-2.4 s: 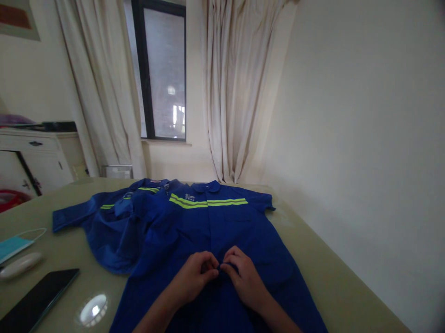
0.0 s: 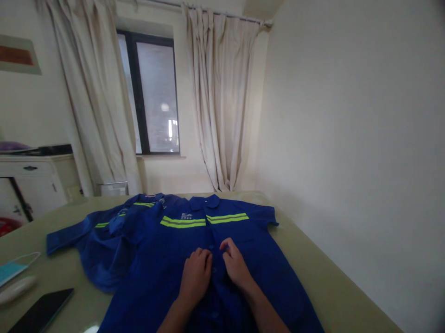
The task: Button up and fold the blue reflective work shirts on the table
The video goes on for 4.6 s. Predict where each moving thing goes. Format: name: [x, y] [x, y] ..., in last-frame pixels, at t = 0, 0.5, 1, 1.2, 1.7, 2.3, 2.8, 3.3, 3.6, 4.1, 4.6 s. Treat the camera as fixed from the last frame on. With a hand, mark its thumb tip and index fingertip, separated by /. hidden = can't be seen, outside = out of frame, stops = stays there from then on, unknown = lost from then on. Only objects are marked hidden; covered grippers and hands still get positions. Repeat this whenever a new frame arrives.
blue short-sleeved reflective work shirt: [211, 264] [212, 264] [213, 264] [214, 265] [215, 272] [211, 279] [210, 277] [211, 280] [214, 284] [214, 302] [212, 289]
left hand: [211, 254]/[213, 258] [212, 249]/[212, 258] [213, 249]/[214, 258] [212, 254]/[217, 257] [216, 283]/[223, 265] [203, 258]/[208, 259] [209, 248]/[209, 246] [210, 247]/[212, 240] [211, 264]/[218, 251] [210, 304]/[219, 278] [201, 251]/[205, 254]
right hand: [226, 255]/[220, 250] [213, 270]/[212, 261] [215, 260]/[217, 262] [217, 261]/[221, 257] [223, 252]/[216, 255] [214, 255]/[212, 258] [212, 253]/[210, 257] [217, 253]/[216, 256] [223, 248]/[215, 245] [212, 253]/[209, 251] [213, 262]/[209, 260]

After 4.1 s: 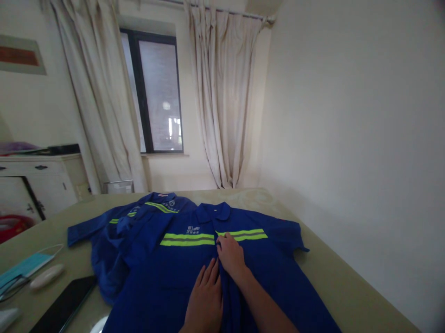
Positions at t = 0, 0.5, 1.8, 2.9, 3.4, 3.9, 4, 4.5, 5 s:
blue short-sleeved reflective work shirt: [224, 289] [221, 277] [221, 280] [220, 276] [217, 278] [217, 280] [217, 280] [217, 283] [217, 285]
left hand: [220, 290]/[227, 268] [210, 243]/[213, 246] [215, 252]/[222, 241] [215, 231]/[216, 232] stops
right hand: [220, 245]/[217, 244] [221, 253]/[218, 251] [227, 240]/[223, 234] [220, 233]/[217, 235] stops

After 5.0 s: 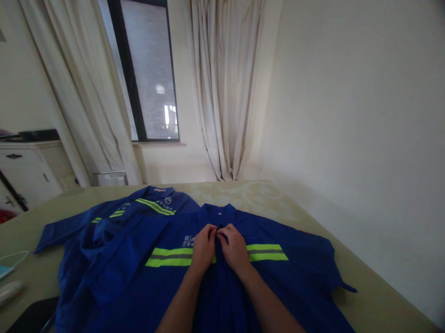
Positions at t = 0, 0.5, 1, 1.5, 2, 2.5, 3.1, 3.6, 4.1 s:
blue short-sleeved reflective work shirt: [220, 296] [222, 296] [224, 295] [224, 287] [221, 260] [220, 274] [223, 286] [226, 282] [233, 290]
left hand: [215, 229]/[219, 231] [216, 231]/[222, 230] [217, 234]/[222, 234] [219, 247]/[226, 232] [212, 215]/[216, 211] [204, 291]/[204, 265] outside/[216, 296] [220, 319]/[225, 317] [240, 318]/[249, 284]
right hand: [221, 233]/[215, 234] [228, 230]/[226, 231] [230, 225]/[228, 224] [226, 227]/[218, 226] [230, 297]/[226, 260] [229, 258]/[225, 239] outside/[236, 299] outside/[247, 308] unknown

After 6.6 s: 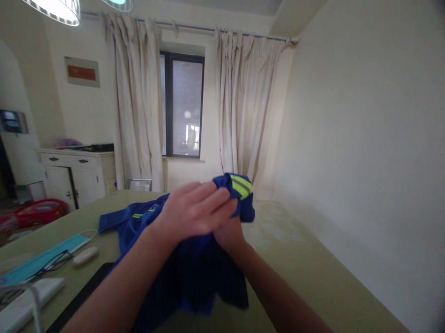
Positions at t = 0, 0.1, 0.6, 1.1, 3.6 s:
blue short-sleeved reflective work shirt: [198, 248] [188, 216] [172, 224] [172, 224] [193, 254]
left hand: [224, 203]/[226, 202] [198, 179]/[205, 172] [174, 253]/[176, 244] [246, 269]/[249, 266] unknown

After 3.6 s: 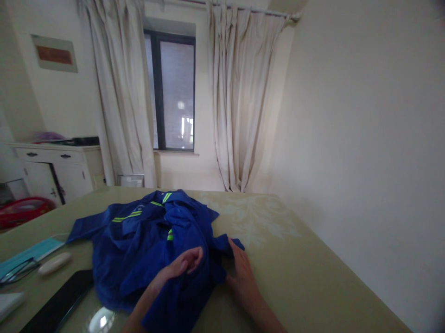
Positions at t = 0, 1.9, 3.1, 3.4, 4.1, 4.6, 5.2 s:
blue short-sleeved reflective work shirt: [182, 254] [220, 273] [227, 269] [229, 268] [224, 254] [227, 252] [231, 253]
right hand: [223, 267]/[226, 242] [276, 298]/[273, 298] [268, 226]/[268, 212] [237, 289]/[237, 262] [228, 252]/[228, 239] [240, 263]/[229, 251] [242, 253]/[244, 245]

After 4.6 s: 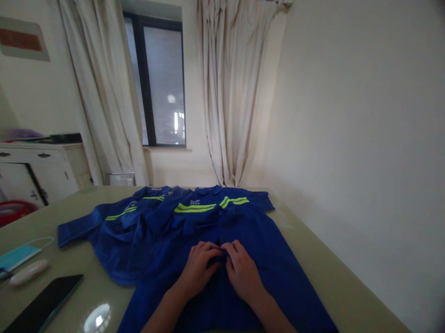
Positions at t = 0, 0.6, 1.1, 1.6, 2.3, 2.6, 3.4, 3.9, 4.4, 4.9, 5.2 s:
left hand: [214, 262]/[224, 256] [224, 331]/[231, 276] [217, 265]/[225, 257] [221, 268]/[225, 267] [226, 254]/[230, 250] [229, 259]/[231, 255] [218, 275]/[230, 269] [215, 247]/[221, 260] [219, 299]/[224, 274] [213, 243]/[212, 247] [219, 247]/[220, 250]
right hand: [231, 258]/[220, 247] [233, 248]/[236, 240] [233, 250]/[231, 243] [238, 264]/[225, 249] [229, 258]/[224, 243] [231, 250]/[229, 240] [223, 272]/[222, 248] [239, 241]/[246, 237] [229, 254]/[234, 231] [228, 252]/[225, 245] [223, 256]/[223, 256]

